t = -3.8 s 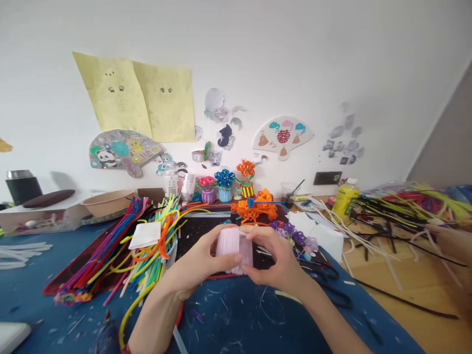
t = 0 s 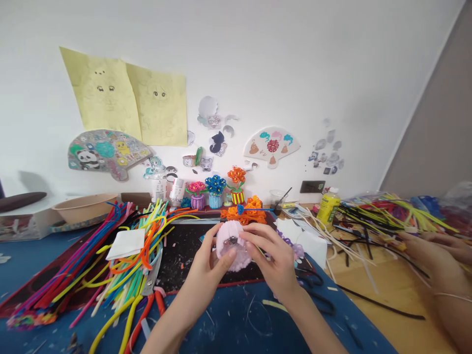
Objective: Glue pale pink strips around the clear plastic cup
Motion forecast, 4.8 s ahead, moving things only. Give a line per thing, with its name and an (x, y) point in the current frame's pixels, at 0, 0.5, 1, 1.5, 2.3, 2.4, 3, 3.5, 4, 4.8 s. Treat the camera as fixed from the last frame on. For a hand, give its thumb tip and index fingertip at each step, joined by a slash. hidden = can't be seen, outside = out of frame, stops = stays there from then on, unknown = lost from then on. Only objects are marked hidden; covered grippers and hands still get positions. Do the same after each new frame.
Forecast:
clear plastic cup with pale pink strips: (234, 245) (235, 242) (231, 245) (231, 246) (243, 250) (244, 249) (246, 249) (247, 245) stops
left hand: (237, 246)/(228, 227) (237, 250)/(227, 224) (232, 251)/(227, 226) (227, 257)/(225, 231) (229, 249)/(232, 244) (230, 250)/(232, 245) (229, 251)/(231, 244) (226, 249)/(230, 246) (228, 256)/(232, 252) (228, 263)/(236, 253)
right hand: (250, 244)/(239, 235) (248, 234)/(241, 219) (234, 256)/(235, 222) (232, 262)/(233, 225) (238, 254)/(239, 229) (238, 255)/(239, 229) (240, 255)/(242, 232) (245, 257)/(246, 231) (246, 259)/(249, 232) (243, 256)/(245, 232)

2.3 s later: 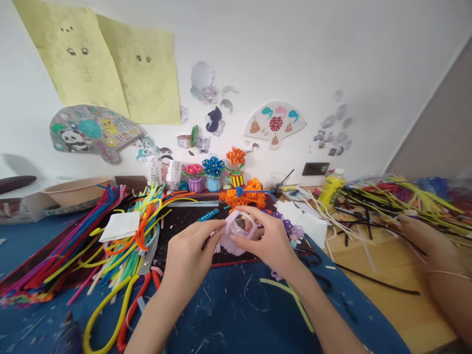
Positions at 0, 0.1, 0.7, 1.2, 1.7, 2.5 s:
left hand: (223, 232)/(227, 226) (224, 233)/(227, 227) (223, 234)/(225, 226) (218, 233)/(223, 229) (220, 240)/(225, 236) (221, 247)/(230, 236)
right hand: (234, 237)/(236, 211) (234, 237)/(235, 211) (236, 237)/(237, 214) (240, 240)/(242, 213) (241, 242)/(245, 214) (238, 239)/(241, 215)

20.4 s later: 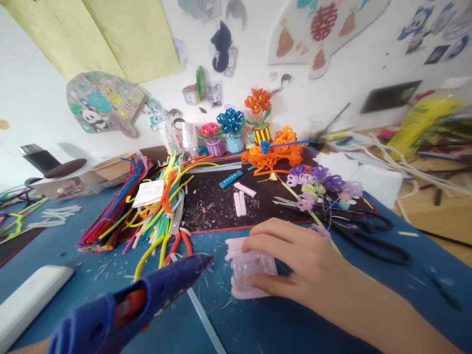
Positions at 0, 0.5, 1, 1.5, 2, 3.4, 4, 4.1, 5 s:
clear plastic cup with pale pink strips: (252, 268) (246, 267) (215, 249) (220, 239) (224, 243) (208, 184) (216, 195) (216, 195) (226, 223)
right hand: (248, 275)/(244, 260) (259, 297)/(238, 244) (224, 273)/(206, 230) (230, 261)/(214, 222) (230, 267)/(216, 224) (215, 201)/(204, 176) (223, 212)/(212, 185) (223, 212)/(213, 187) (243, 268)/(218, 190)

